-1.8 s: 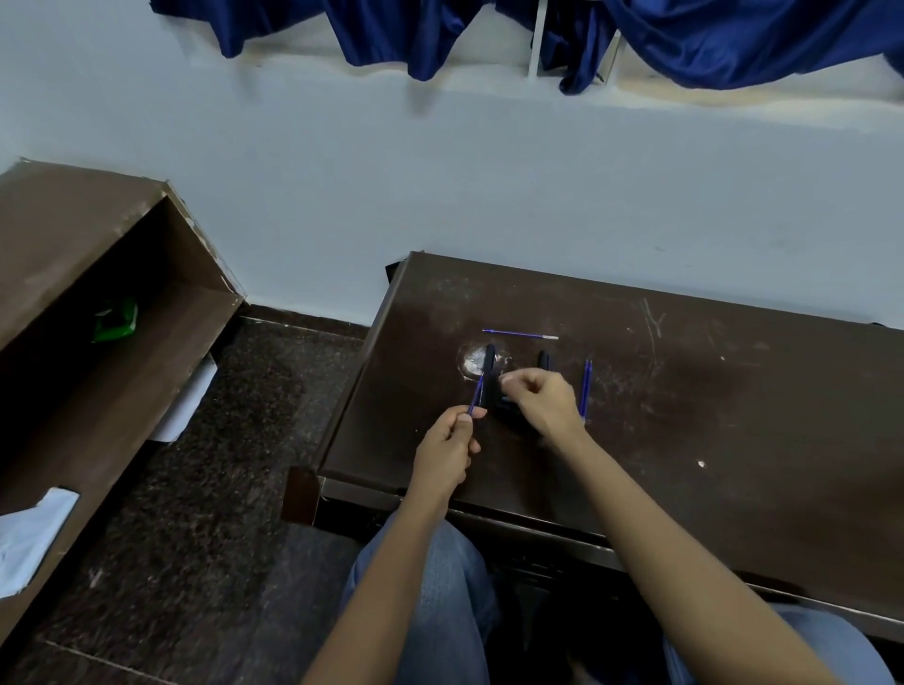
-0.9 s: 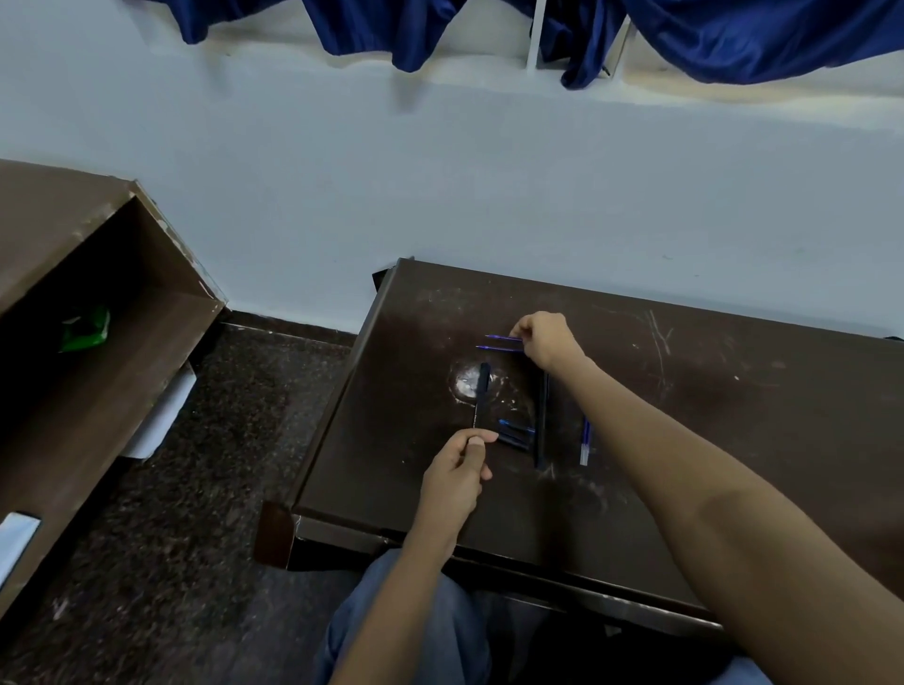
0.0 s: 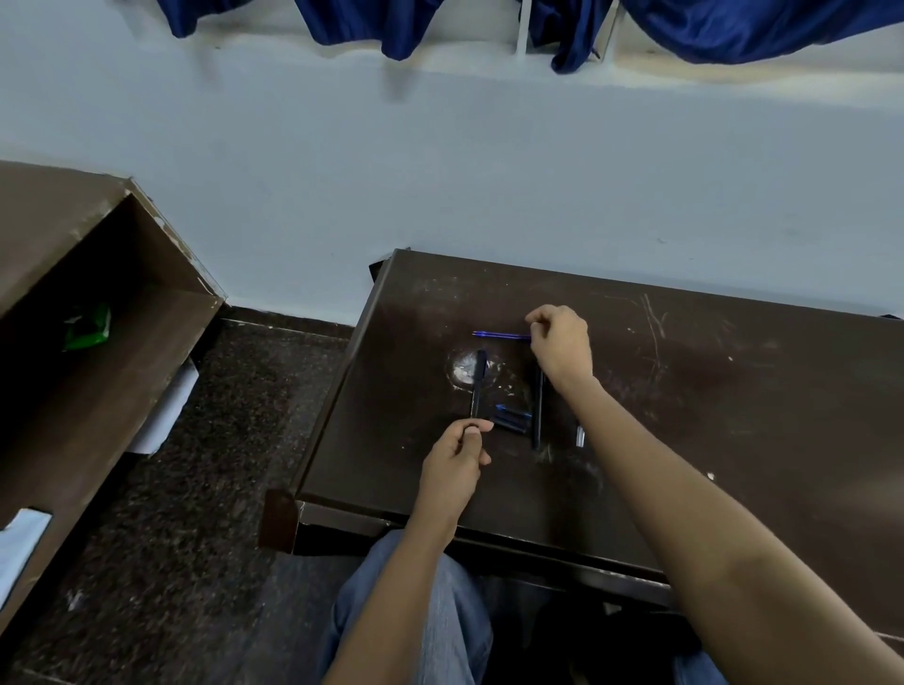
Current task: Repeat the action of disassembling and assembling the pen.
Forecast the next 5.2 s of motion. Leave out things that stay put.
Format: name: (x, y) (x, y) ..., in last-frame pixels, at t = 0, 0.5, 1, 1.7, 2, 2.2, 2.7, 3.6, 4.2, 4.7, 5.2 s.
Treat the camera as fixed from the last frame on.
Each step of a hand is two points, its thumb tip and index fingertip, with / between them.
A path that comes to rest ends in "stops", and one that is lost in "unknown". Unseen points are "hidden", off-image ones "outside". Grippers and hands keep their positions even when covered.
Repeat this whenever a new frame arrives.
dark pen barrel: (469, 436) (492, 454) (480, 451) (467, 448) (469, 446) (467, 442) (460, 445) (496, 475) (519, 544) (532, 589) (536, 600)
blue ink refill: (579, 428) (596, 410) (605, 398) (528, 435) (513, 429) (486, 436) (465, 436) (541, 604) hidden hidden hidden
small blue pen tip: hidden hidden hidden hidden hidden hidden (504, 398) (564, 382) (577, 458) (587, 522) (594, 532)
left hand: (473, 427)/(496, 425) (497, 448)/(519, 455) (482, 445)/(509, 447) (474, 441)/(501, 442) (471, 440)/(497, 440) (470, 434)/(487, 427) (459, 442)/(486, 441) (495, 470)/(528, 475) (512, 542)/(550, 557) (532, 599)/(547, 606) (530, 601)/(559, 644)
right hand: (541, 326)/(528, 324) (581, 404)/(605, 412) (591, 385)/(591, 400) (515, 402)/(506, 407) (510, 403)/(501, 408) (487, 426)/(470, 428) (513, 405)/(508, 396) (549, 390)/(544, 386) (561, 472)/(553, 467) (566, 531)/(558, 524) (575, 545)/(557, 533)

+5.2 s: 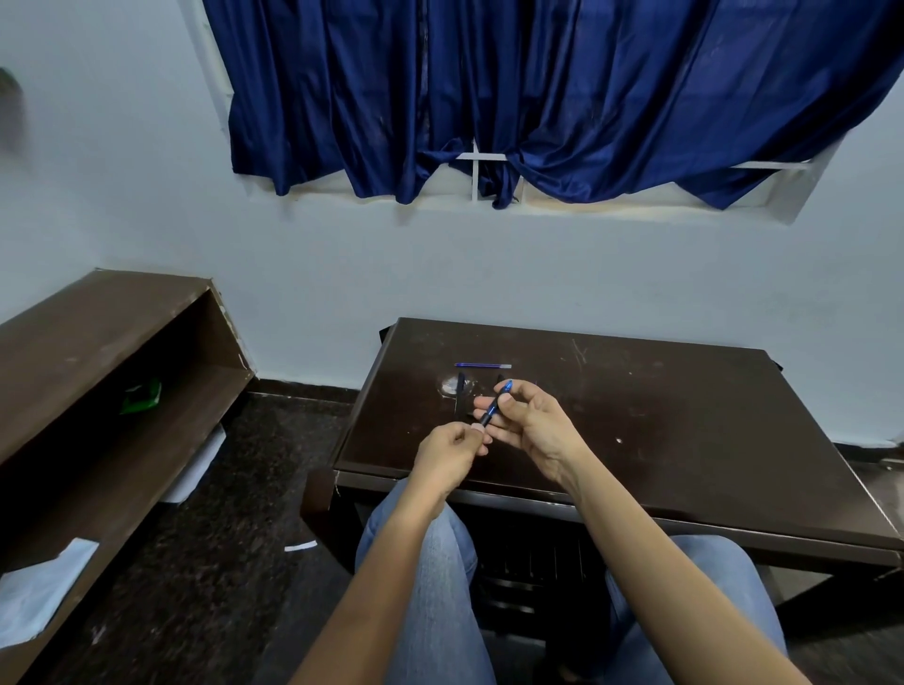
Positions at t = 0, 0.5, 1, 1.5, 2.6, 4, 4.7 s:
dark pen barrel: (483, 422) (478, 432) (477, 433) (472, 428) (484, 425) (482, 416) (455, 406)
small blue pen tip: (507, 387) (502, 397) (505, 395) (504, 391) (506, 394) (496, 380) (466, 384)
left hand: (480, 422)/(494, 438) (471, 430)/(487, 438) (467, 423)/(494, 449) (483, 423)/(488, 426) (482, 417)/(493, 429) (483, 416)/(501, 431) (448, 414)/(464, 422)
right hand: (500, 396)/(491, 389) (493, 407)/(485, 402) (494, 404)/(490, 399) (491, 398)/(487, 394) (495, 401)/(492, 400) (484, 392)/(476, 387) (489, 412)/(488, 410)

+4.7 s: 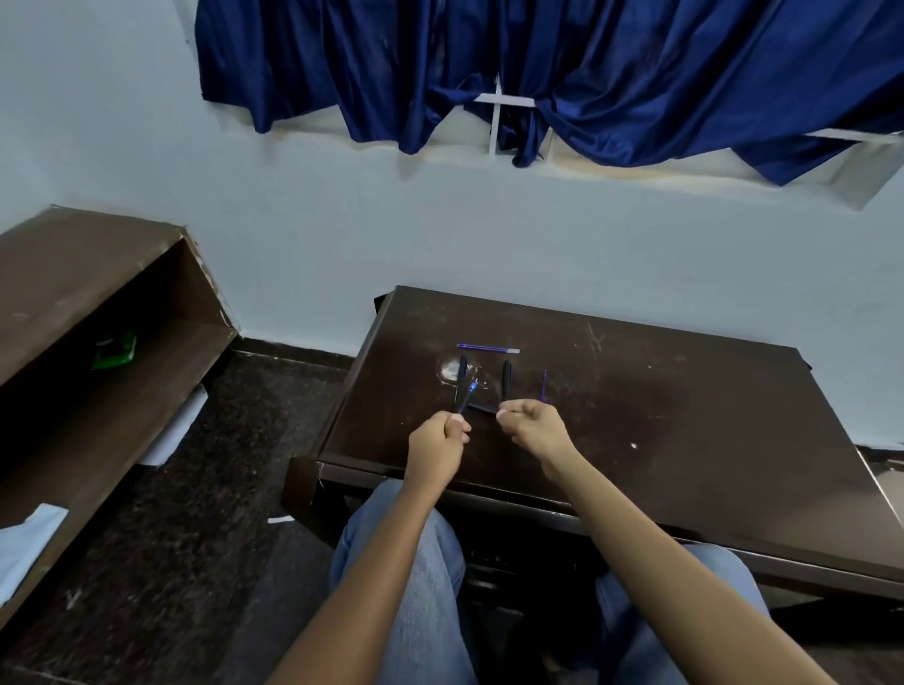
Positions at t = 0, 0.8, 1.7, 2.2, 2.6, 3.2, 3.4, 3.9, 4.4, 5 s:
dark pen barrel: (459, 411) (444, 394) (458, 393) (482, 365) (495, 367) stops
dark pen barrel: (459, 386) (459, 386) (459, 386) (459, 386) (459, 386) (459, 386) (459, 386) (459, 383) (460, 410) (430, 416)
dark pen cap with blue clip: (497, 407) (485, 381) (478, 389) (489, 363) (494, 362) stops
dark pen cap with blue clip: (462, 366) (462, 366) (462, 366) (462, 366) (462, 366) (462, 366) (462, 366) (462, 367) (482, 397) (480, 382)
left hand: (450, 418)/(468, 428) (435, 408)/(452, 422) (452, 412)/(466, 425) (476, 378)/(476, 385) (491, 374)/(487, 379) (498, 374)/(493, 373) (498, 374)/(493, 374) (469, 383)/(449, 371) (466, 405)/(468, 412) (440, 398)/(433, 433)
right hand: (497, 415)/(496, 411) (491, 389)/(477, 383) (474, 393)/(464, 396) (507, 397)/(512, 378) (508, 396)/(513, 372) (508, 398)/(513, 376) (507, 399)/(513, 376) (507, 394)/(517, 375) (472, 380)/(479, 404) (483, 372)/(481, 383)

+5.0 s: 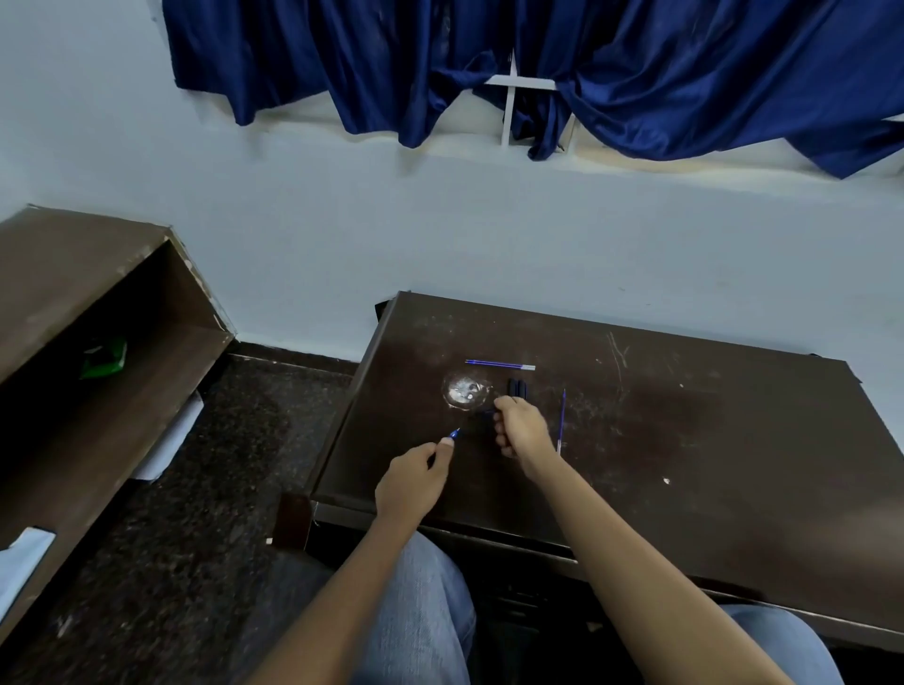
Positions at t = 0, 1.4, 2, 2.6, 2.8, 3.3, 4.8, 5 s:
dark pen barrel: (436, 452) (461, 442) (478, 447) (483, 459) (485, 459) (478, 457) (448, 444) (452, 436)
small blue pen tip: (455, 434) (481, 414) (494, 405) (498, 414) (497, 415) (492, 415) (490, 423) hidden
left hand: (448, 436)/(440, 474) (460, 434)/(470, 461) (477, 432)/(491, 461) (481, 444)/(497, 474) (478, 447)/(497, 479) (478, 449)/(497, 466) (452, 434)/(470, 435) (454, 427)/(472, 429)
right hand: (497, 404)/(495, 417) (463, 410)/(469, 458) (484, 417)/(489, 421) (482, 424)/(474, 422) (493, 434)/(477, 415) (480, 432)/(472, 419) (491, 426)/(492, 423) (482, 402)/(482, 418)

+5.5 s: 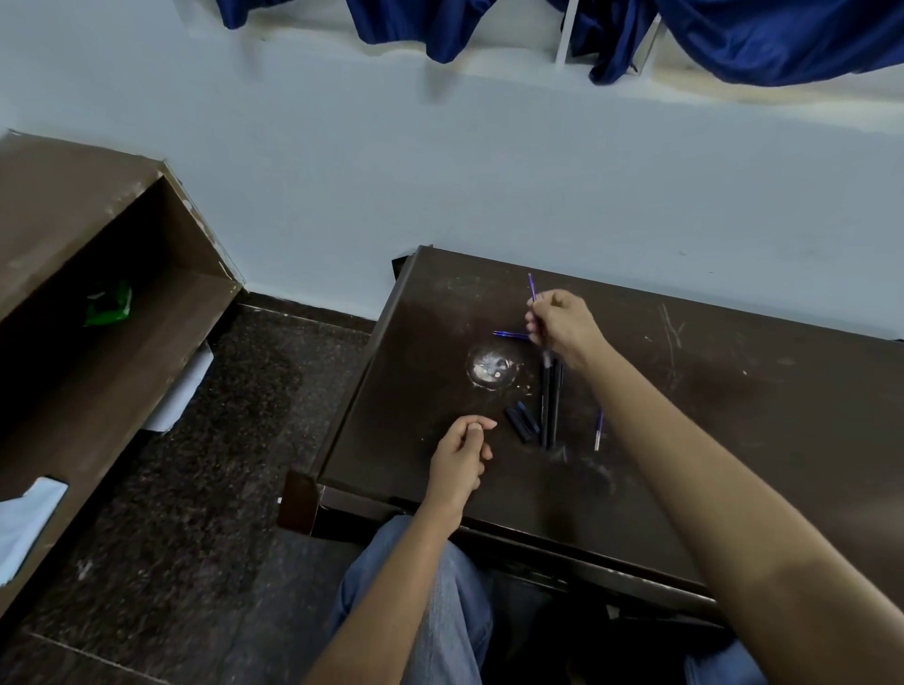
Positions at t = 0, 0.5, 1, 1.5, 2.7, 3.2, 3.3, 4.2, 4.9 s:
dark pen barrel: (472, 435) (473, 435) (473, 431) (473, 432) (486, 438) (489, 445) (490, 445) (483, 445) (516, 479)
blue ink refill: (599, 422) (599, 422) (599, 422) (599, 422) (587, 396) (537, 398) (530, 403) (497, 421) (547, 459)
blue ink refill: (538, 319) (523, 326) (517, 333) (518, 329) (535, 333) stops
small blue pen tip: hidden hidden hidden hidden hidden hidden hidden (532, 370) (597, 380)
left hand: (478, 426)/(497, 428) (480, 426)/(500, 428) (479, 423)/(501, 425) (479, 423)/(500, 425) (486, 433)/(511, 437) (490, 440)/(514, 444) (491, 440)/(511, 449) (483, 439)/(509, 439) (515, 471)/(551, 470)
right hand: (536, 309)/(532, 307) (532, 323)/(519, 328) (520, 329)/(518, 331) (518, 330)/(519, 329) (586, 391)/(578, 402) (536, 395)/(530, 398) (530, 401)/(524, 403) (527, 385)/(520, 381) (574, 388)/(568, 390)

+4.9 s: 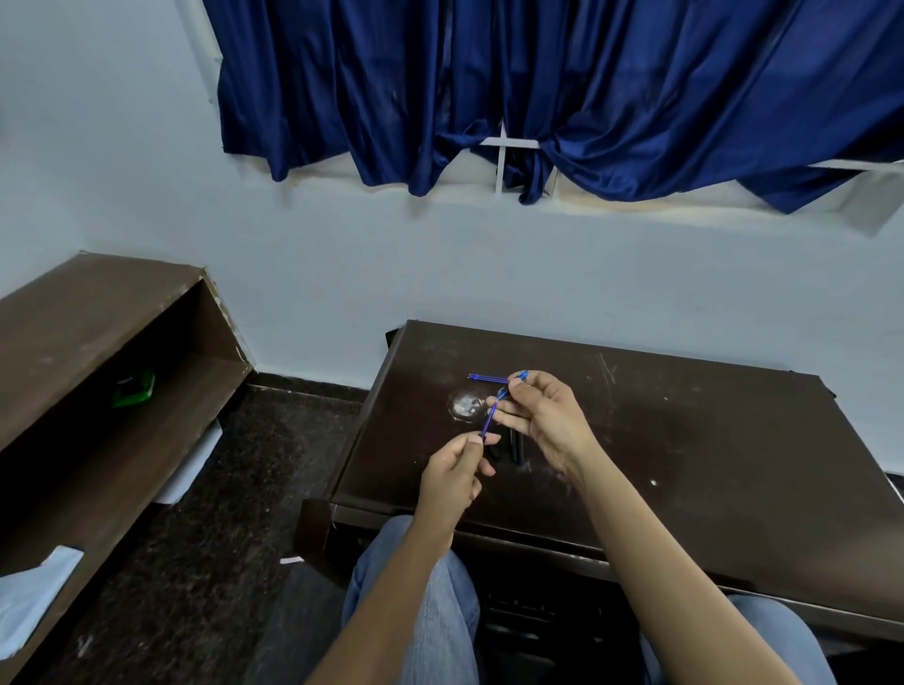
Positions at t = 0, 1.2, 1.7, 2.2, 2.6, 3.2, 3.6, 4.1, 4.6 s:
dark pen barrel: (477, 445) (500, 490) (502, 493) (493, 503) (493, 507) (493, 492) (486, 481) (480, 463) (455, 457)
small blue pen tip: (523, 376) (532, 446) (536, 440) (527, 441) (525, 443) (516, 430) (510, 422) (506, 437) (470, 427)
left hand: (476, 440)/(500, 437) (513, 494)/(511, 495) (503, 469)/(521, 492) (497, 472)/(527, 507) (507, 482)/(520, 500) (500, 473)/(523, 489) (494, 459)/(503, 476) (476, 460)/(485, 484) (450, 456)/(465, 467)
right hand: (509, 383)/(506, 384) (519, 460)/(510, 454) (523, 454)/(514, 449) (514, 456)/(506, 452) (511, 455)/(508, 456) (509, 436)/(490, 434) (501, 428)/(477, 424) (490, 445)/(482, 441) (487, 435)/(495, 428)

